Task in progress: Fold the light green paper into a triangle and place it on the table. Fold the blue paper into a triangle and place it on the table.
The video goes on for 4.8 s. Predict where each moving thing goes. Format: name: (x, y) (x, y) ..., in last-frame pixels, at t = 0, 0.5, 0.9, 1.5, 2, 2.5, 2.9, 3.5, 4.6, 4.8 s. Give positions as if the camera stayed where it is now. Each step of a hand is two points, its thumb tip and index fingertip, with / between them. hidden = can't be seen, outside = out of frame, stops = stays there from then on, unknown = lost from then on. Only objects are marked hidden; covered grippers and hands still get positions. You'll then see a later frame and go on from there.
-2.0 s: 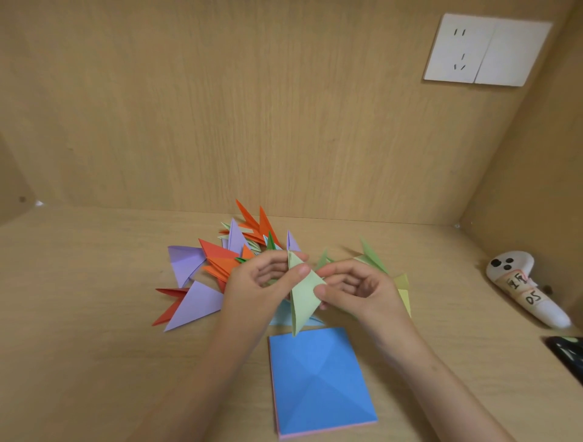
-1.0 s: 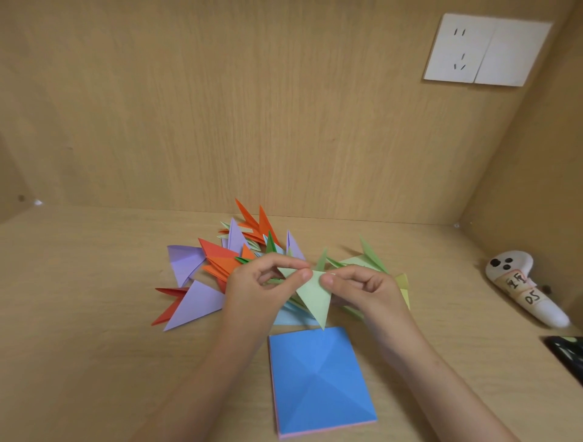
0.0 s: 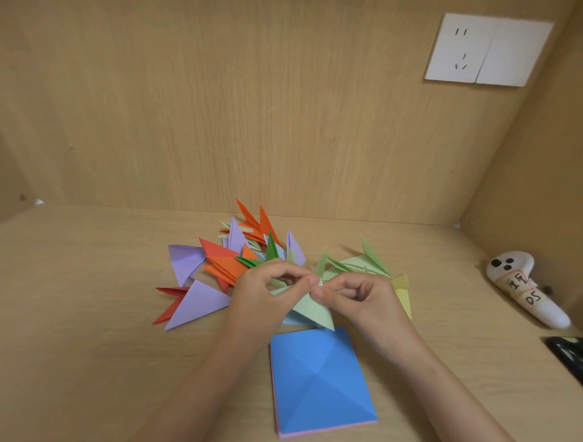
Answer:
light green paper: (312, 307) (291, 286) (290, 300) (290, 300) (290, 300) (290, 300) (290, 300) (290, 300) hidden hidden
blue paper: (321, 378) (321, 378) (321, 378) (322, 378) (312, 308) (314, 293) (301, 287) (322, 270) (321, 280) (320, 281)
left hand: (314, 280)/(319, 281) (284, 261)/(287, 267) (274, 270)/(275, 270) (281, 269)/(278, 265) (285, 251)/(299, 249) (305, 269)/(300, 249) (290, 261)/(287, 243) (295, 255)/(310, 254) (326, 305)/(317, 271) (325, 306)/(315, 269)
right hand: (312, 291)/(313, 298) (308, 291)/(319, 314) (296, 328)/(315, 327) (302, 352)/(313, 330) (324, 281)/(323, 291) (341, 262)/(326, 254) (321, 310)/(294, 277) (326, 282)/(330, 286) (330, 279)/(338, 262) (329, 279)/(338, 264)

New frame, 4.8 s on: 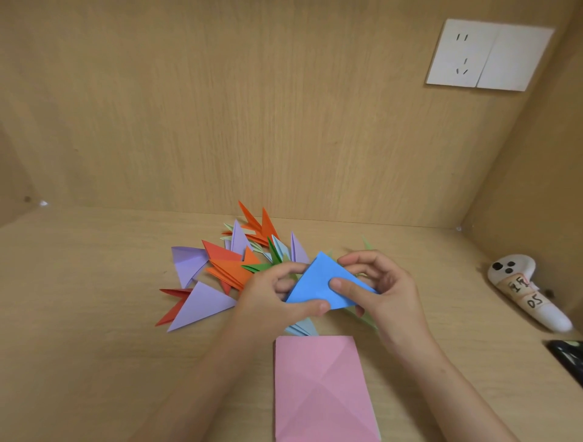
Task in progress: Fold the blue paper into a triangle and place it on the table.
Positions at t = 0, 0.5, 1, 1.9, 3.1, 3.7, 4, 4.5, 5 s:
blue paper: (322, 283) (315, 263) (315, 261) (321, 261) (338, 251) (320, 276) (312, 275) (325, 263) (330, 264)
left hand: (326, 308)/(317, 271) (318, 284)/(303, 253) (320, 283)/(306, 255) (323, 285)/(308, 256) (315, 278)/(299, 267) (298, 256)/(300, 249) (294, 267)/(297, 257) (303, 268)/(309, 265) (319, 281)/(315, 272)
right hand: (330, 282)/(339, 266) (317, 294)/(318, 290) (335, 279)/(340, 288) (331, 279)/(335, 290) (347, 267)/(348, 280) (332, 281)/(337, 283) (339, 279)/(339, 251) (335, 278)/(331, 274) (339, 274)/(344, 257)

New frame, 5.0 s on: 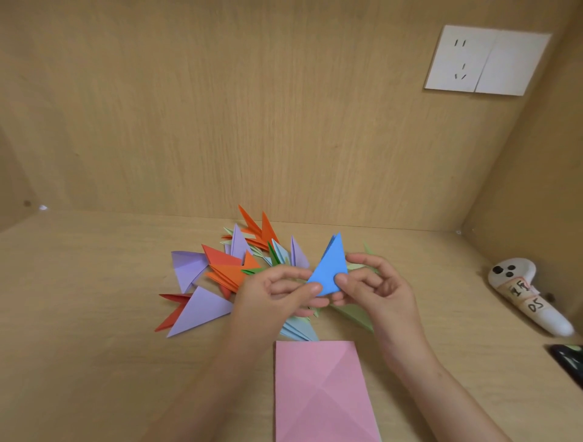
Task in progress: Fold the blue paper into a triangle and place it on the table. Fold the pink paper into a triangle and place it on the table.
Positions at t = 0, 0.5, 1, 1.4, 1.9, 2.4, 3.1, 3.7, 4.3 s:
blue paper: (331, 269) (332, 272) (312, 303) (322, 292) (317, 302) (313, 296) (296, 291) (294, 302) (287, 297)
left hand: (319, 286)/(315, 277) (320, 291)/(315, 280) (308, 274)/(308, 272) (307, 272)/(308, 269) (312, 285)/(314, 283) (307, 279)/(306, 278) (295, 276)/(297, 282) (293, 284)/(290, 290) (286, 281)/(265, 271)
right hand: (340, 278)/(345, 261) (341, 278)/(334, 278) (318, 296)/(321, 297) (334, 282)/(329, 283) (325, 289)/(321, 290) (321, 294)/(318, 299) (313, 301)/(325, 322) (312, 308)/(344, 327) (302, 364)/(322, 339)

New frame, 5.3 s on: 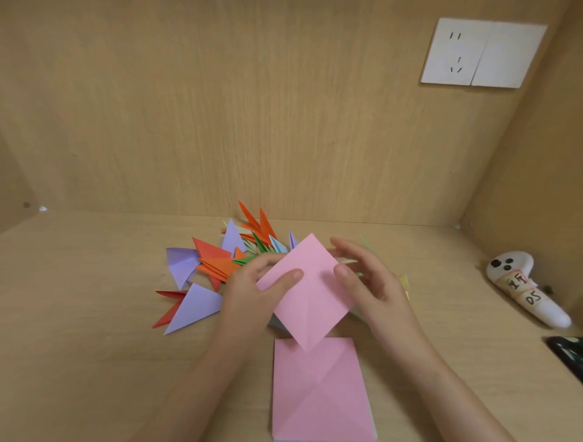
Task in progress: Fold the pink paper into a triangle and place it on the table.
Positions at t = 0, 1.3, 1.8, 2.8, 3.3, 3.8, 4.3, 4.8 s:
pink paper: (309, 292) (321, 275) (318, 281) (332, 254) (330, 254) (338, 255) (314, 279) (321, 263)
left hand: (302, 271)/(297, 261) (320, 295)/(311, 266) (328, 307)/(316, 272) (313, 286)/(306, 275) (311, 287)/(305, 274) (320, 282)/(313, 272) (298, 273)/(302, 266) (301, 270)/(308, 270)
right hand: (333, 267)/(325, 250) (324, 282)/(336, 272) (329, 280)/(339, 272) (343, 269)/(343, 275) (381, 249)/(377, 249) (344, 265)/(342, 274) (336, 272)/(336, 238) (328, 283)/(323, 280)

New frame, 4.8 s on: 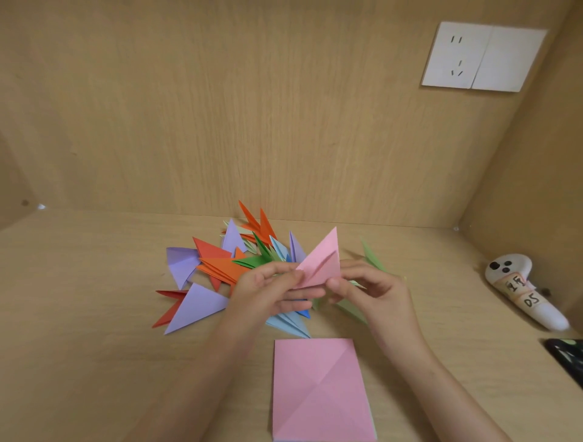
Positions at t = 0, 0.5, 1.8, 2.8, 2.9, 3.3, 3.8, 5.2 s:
pink paper: (322, 264) (326, 267) (323, 289) (318, 292) (319, 294) (316, 306) (303, 292) (285, 305)
pink paper: (321, 388) (321, 388) (321, 388) (321, 388) (321, 388) (321, 388) (321, 388) (326, 370)
stack of colored paper squares: (321, 390) (321, 390) (321, 390) (321, 390) (321, 390) (321, 390) (321, 390) (328, 380)
left hand: (302, 271)/(309, 270) (320, 281)/(319, 284) (307, 272)/(306, 265) (306, 278)/(308, 277) (307, 278)/(309, 277) (314, 284)/(315, 283) (297, 272)/(297, 272) (269, 252)/(274, 246)
right hand: (329, 284)/(324, 281) (336, 276)/(340, 260) (335, 277)/(329, 278) (329, 279)/(322, 281) (329, 280)/(325, 283) (321, 287)/(318, 289) (314, 289)/(316, 309) (301, 335)/(319, 325)

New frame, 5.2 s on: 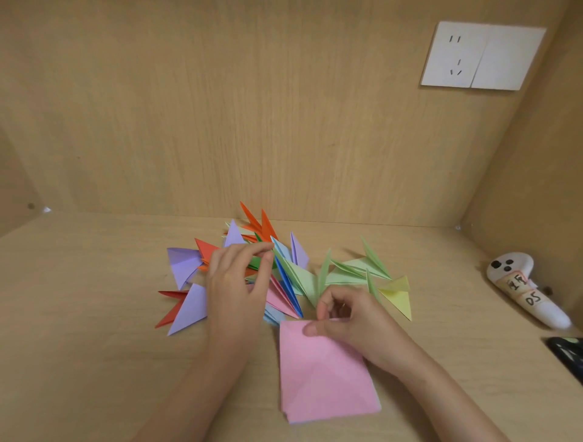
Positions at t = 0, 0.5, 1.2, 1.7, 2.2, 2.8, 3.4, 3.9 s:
pink paper: (326, 369) (323, 311) (301, 295) (309, 277) (322, 283) (324, 288) (312, 285) (321, 272)
left hand: (269, 253)/(275, 246) (313, 282)/(303, 250) (287, 266)/(292, 254) (291, 266)/(299, 259) (322, 296)/(318, 266) (320, 295)/(318, 278) (300, 264)/(301, 268) (301, 268)/(304, 272)
right hand: (302, 334)/(320, 324) (332, 277)/(341, 271) (308, 328)/(294, 294) (311, 300)/(303, 300) (324, 281)/(337, 281) (330, 276)/(333, 279) (319, 288)/(320, 285) (332, 276)/(332, 284)

